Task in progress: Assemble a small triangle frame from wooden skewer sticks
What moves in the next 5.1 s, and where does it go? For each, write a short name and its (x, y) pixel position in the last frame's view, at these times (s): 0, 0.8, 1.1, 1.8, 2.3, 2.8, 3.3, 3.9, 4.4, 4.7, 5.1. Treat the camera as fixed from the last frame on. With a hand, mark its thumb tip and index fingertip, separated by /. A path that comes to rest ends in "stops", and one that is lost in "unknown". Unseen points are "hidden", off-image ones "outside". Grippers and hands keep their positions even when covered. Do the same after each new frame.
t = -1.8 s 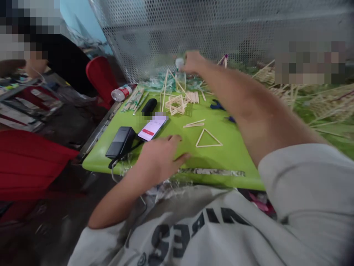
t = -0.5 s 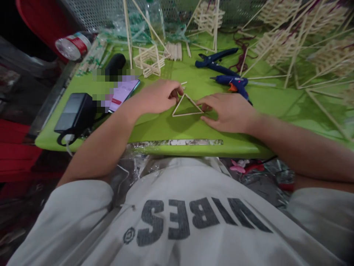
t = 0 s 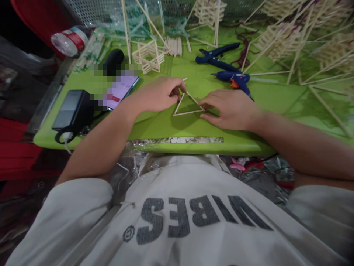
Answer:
small wooden stick triangle: (188, 106) (188, 105) (188, 105) (188, 106) (188, 107) (188, 108) (189, 109) (189, 111) stops
left hand: (176, 100)/(184, 95) (181, 102)/(183, 101) (180, 103)/(183, 102) (178, 103)/(181, 102) (178, 106)/(181, 103) (180, 107)/(183, 104) (181, 108)/(183, 105) (180, 110)/(182, 107) (182, 113)/(183, 111) (186, 99)/(188, 98) (187, 98)/(189, 99)
right hand: (202, 115)/(199, 110) (194, 111)/(193, 109) (195, 111)/(196, 109) (195, 112)/(196, 111) (195, 113)/(196, 112) (196, 115)/(196, 114) (196, 116)/(198, 116) (197, 118)/(199, 118) (197, 122)/(201, 121) (197, 119)/(202, 116) (199, 115)/(205, 115)

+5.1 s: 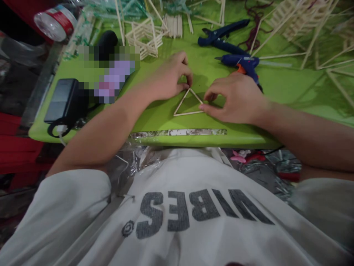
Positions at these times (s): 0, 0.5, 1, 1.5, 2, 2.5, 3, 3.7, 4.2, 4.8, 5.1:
small wooden stick triangle: (190, 105) (191, 105) (191, 105) (190, 103) (191, 99) (192, 97) (194, 97) (202, 80) (204, 74) (204, 76) (204, 77)
left hand: (187, 87)/(189, 88) (194, 85)/(193, 86) (187, 86)/(189, 88) (182, 81)/(189, 84) (195, 66)/(194, 76) (188, 72)/(189, 71) (206, 57)/(202, 65) (196, 105)/(194, 96) (199, 92)/(191, 85) (201, 95)/(192, 87) (198, 95)/(191, 90)
right hand: (200, 106)/(207, 105) (199, 106)/(208, 105) (200, 103)/(206, 105) (199, 105)/(207, 106) (201, 93)/(205, 94) (198, 106)/(203, 104) (199, 111)/(206, 111) (203, 101)/(213, 100) (197, 92)/(212, 91) (204, 77)/(212, 90) (204, 78)/(212, 91)

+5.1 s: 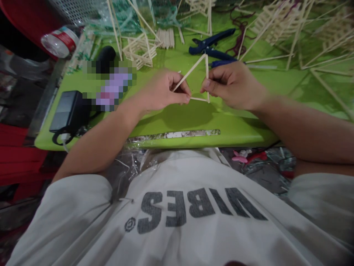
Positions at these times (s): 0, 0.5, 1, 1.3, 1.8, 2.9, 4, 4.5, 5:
small wooden stick triangle: (195, 83) (195, 83) (196, 79) (193, 65) (191, 55) (196, 67) (184, 67) (178, 60) (185, 67)
left hand: (191, 99)/(185, 94) (192, 103)/(186, 97) (195, 98)/(185, 93) (193, 88)/(184, 84) unknown
right hand: (195, 84)/(204, 95) (194, 85)/(204, 95) (195, 79)/(201, 89) (196, 82)/(204, 89) (193, 88)/(206, 83) (193, 90)/(202, 90) (212, 57)/(207, 75) (199, 83)/(210, 52) (191, 91)/(203, 57)

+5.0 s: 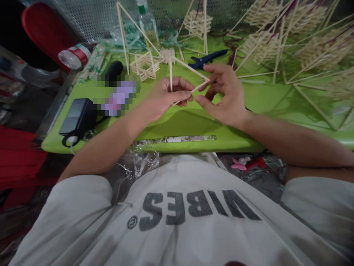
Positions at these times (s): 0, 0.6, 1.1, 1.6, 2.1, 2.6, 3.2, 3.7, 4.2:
small wooden stick triangle: (184, 81) (161, 58) (163, 63) (160, 59) stops
left hand: (192, 95)/(189, 91) (175, 70)/(170, 71) (174, 73)/(169, 73) (171, 70)/(167, 69) stops
right hand: (189, 101)/(199, 73) (192, 104)/(192, 97) unknown

